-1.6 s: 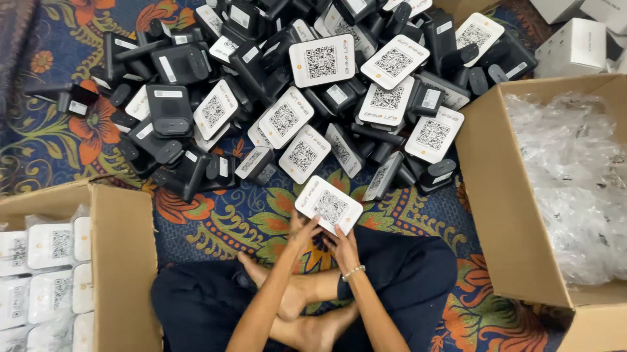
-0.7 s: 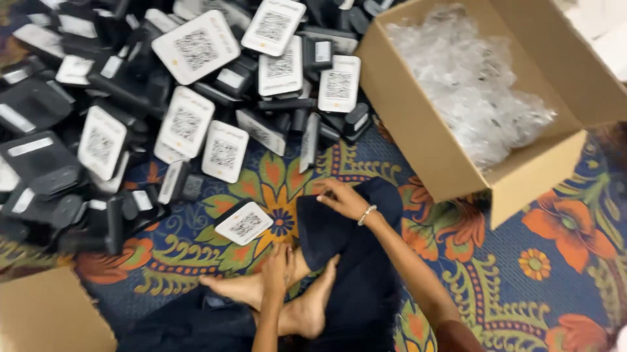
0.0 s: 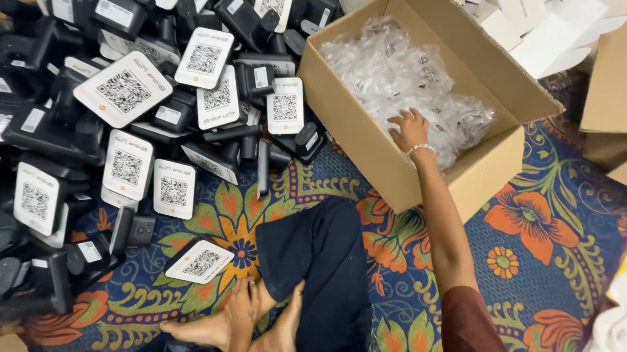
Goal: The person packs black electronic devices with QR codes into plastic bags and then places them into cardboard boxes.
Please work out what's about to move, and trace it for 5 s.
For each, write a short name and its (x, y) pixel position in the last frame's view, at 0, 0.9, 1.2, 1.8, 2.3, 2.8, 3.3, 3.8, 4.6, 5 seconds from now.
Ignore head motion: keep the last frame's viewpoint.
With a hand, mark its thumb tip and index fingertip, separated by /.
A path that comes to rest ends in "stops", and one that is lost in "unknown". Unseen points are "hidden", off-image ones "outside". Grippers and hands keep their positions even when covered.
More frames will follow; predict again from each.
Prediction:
clear plastic bag: hidden (379, 141) (300, 214) (280, 277) (261, 309) outside outside outside (232, 315) (229, 314)
left hand: (254, 283)/(251, 281) (278, 274)/(270, 259) (280, 275)/(253, 254) (223, 317)/(226, 309) outside/(190, 348) outside (201, 344)/outside (170, 341)/(133, 348) (179, 320)/(181, 320) (182, 321)/(183, 320)
right hand: (393, 129)/(391, 119) (386, 124)/(431, 99) (306, 192)/(332, 157) (292, 254)/(313, 210) (279, 260)/(282, 226) (276, 350)/(276, 310) (237, 313)/(255, 289) (229, 272)/(231, 270) (233, 236)/(240, 237) (231, 239)/(236, 239)

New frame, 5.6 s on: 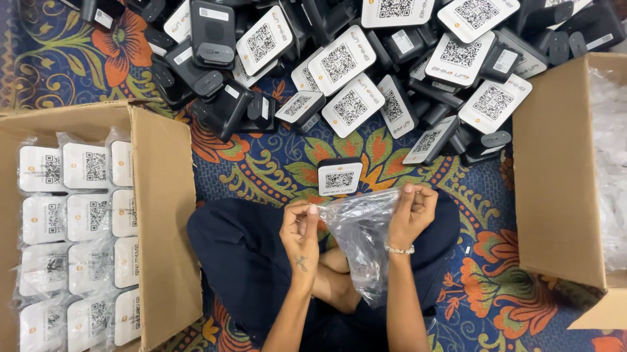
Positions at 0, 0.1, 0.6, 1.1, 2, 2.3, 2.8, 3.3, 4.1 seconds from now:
clear plastic bag: (362, 233) (361, 231) (365, 236) (350, 229) (361, 230) (399, 228) (410, 233) (398, 222) (420, 221)
left hand: (316, 209)/(315, 210) (310, 206)/(311, 205) (351, 201)/(338, 180) (316, 169)/(315, 171) (311, 185)/(310, 188) (334, 189)/(333, 191) (352, 202)/(359, 194) (356, 208)/(351, 185) (365, 200)/(363, 187)
right hand: (410, 186)/(412, 191) (409, 187)/(410, 190) (383, 190)/(386, 193) (394, 213)/(391, 197) (417, 229)/(414, 222) (489, 231)/(487, 223) (497, 223)/(505, 227) (472, 208)/(467, 199) (498, 232)/(495, 228)

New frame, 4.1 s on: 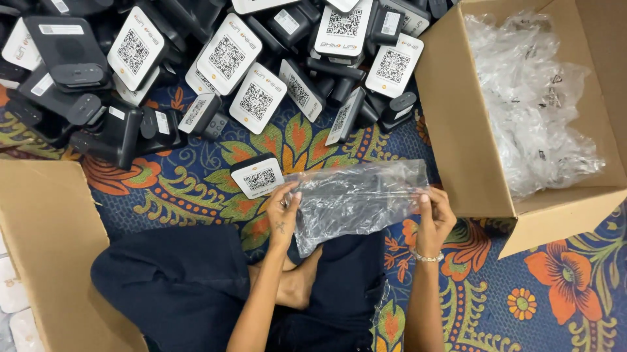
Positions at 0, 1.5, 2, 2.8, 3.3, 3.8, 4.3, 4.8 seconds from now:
clear plastic bag: (355, 202) (351, 200) (350, 208) (344, 210) (338, 210) (310, 215) (229, 230) (191, 245)
left hand: (300, 194)/(295, 182) (280, 215)/(281, 221) (285, 239)/(279, 224) (294, 239)/(297, 230) (285, 226)/(276, 203) (261, 242)/(246, 218) (181, 267)/(143, 251) (151, 306)/(105, 297)
right hand: (423, 196)/(421, 192) (409, 223)/(411, 220) (409, 223)/(405, 224) (398, 197)/(394, 198) (400, 194)/(396, 197) (375, 191)/(371, 195) (307, 149)/(305, 150) (236, 148)/(237, 150)

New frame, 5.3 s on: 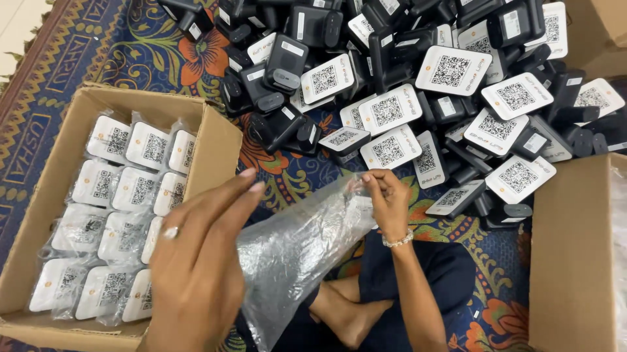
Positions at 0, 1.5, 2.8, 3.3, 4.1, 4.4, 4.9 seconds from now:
black device with white QR code face: (362, 210) (362, 210) (379, 196) (363, 213) (361, 219) (363, 213) (353, 208)
clear plastic bag: (294, 249) (258, 184) (282, 229) (273, 215) (279, 207) (288, 188) (322, 183)
left hand: (232, 226)/(253, 184) (360, 188)/(357, 184) (368, 202)/(362, 199) (365, 213)/(362, 210) (357, 222)/(367, 215) (355, 239)/(370, 227) (371, 216)/(370, 203)
right hand: (367, 178)/(365, 176) (367, 174)/(371, 163) (360, 193)/(355, 187) (370, 186)/(355, 193) (385, 196)/(375, 199) (390, 199)/(374, 204) (378, 218)/(381, 206)

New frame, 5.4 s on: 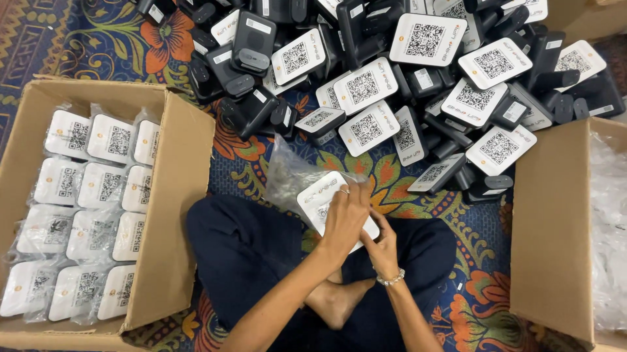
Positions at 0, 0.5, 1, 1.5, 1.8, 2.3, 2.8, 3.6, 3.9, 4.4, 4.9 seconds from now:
clear plastic bag: (313, 191) (338, 222) (344, 233) (341, 222) (341, 210) (341, 213) (343, 216) (343, 208) (340, 201) (341, 204) (338, 208)
left hand: (356, 210)/(358, 182) (403, 277)/(402, 271) (406, 292)/(402, 286) (388, 266)/(386, 261) (367, 256)/(372, 242) (317, 244)/(317, 232) (314, 244)/(314, 236) (315, 216)/(320, 206) (312, 206)/(304, 209) (313, 208)/(336, 173) (317, 215)/(325, 189)
right hand: (360, 232)/(366, 211) (382, 245)/(386, 244) (355, 244)/(360, 228) (345, 214)/(343, 201) (347, 202)/(348, 193) (374, 238)/(375, 211) (367, 260)/(364, 219) (368, 219)/(378, 211) (366, 203)/(372, 203) (365, 206)/(358, 192) (363, 208)/(364, 183)

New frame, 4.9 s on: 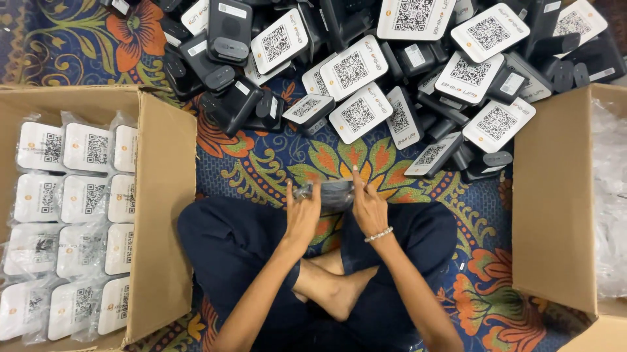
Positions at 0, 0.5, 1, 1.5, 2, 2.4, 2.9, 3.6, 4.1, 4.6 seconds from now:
black device with white QR code face: (331, 196) (327, 213) (325, 230) (322, 225) (323, 257) (190, 309) outside (18, 331) outside outside
clear plastic bag: (331, 196) (327, 213) (325, 230) (322, 225) (322, 258) (187, 310) outside (18, 331) outside outside
left hand: (310, 203)/(316, 177) (330, 249)/(332, 226) (322, 223)/(322, 199) (315, 219)/(309, 208) (310, 253)/(303, 230) (203, 285)/(190, 272) outside (15, 334)/(29, 339) outside (5, 307)/outside
right hand: (357, 193)/(356, 168) (326, 200)/(327, 184) (316, 216)/(326, 188) (338, 226)/(348, 219) (344, 226)/(343, 212) (216, 243)/(215, 234) (198, 260)/(188, 255) (189, 285)/(182, 286) (184, 288)/(177, 289) (186, 285)/(177, 286)

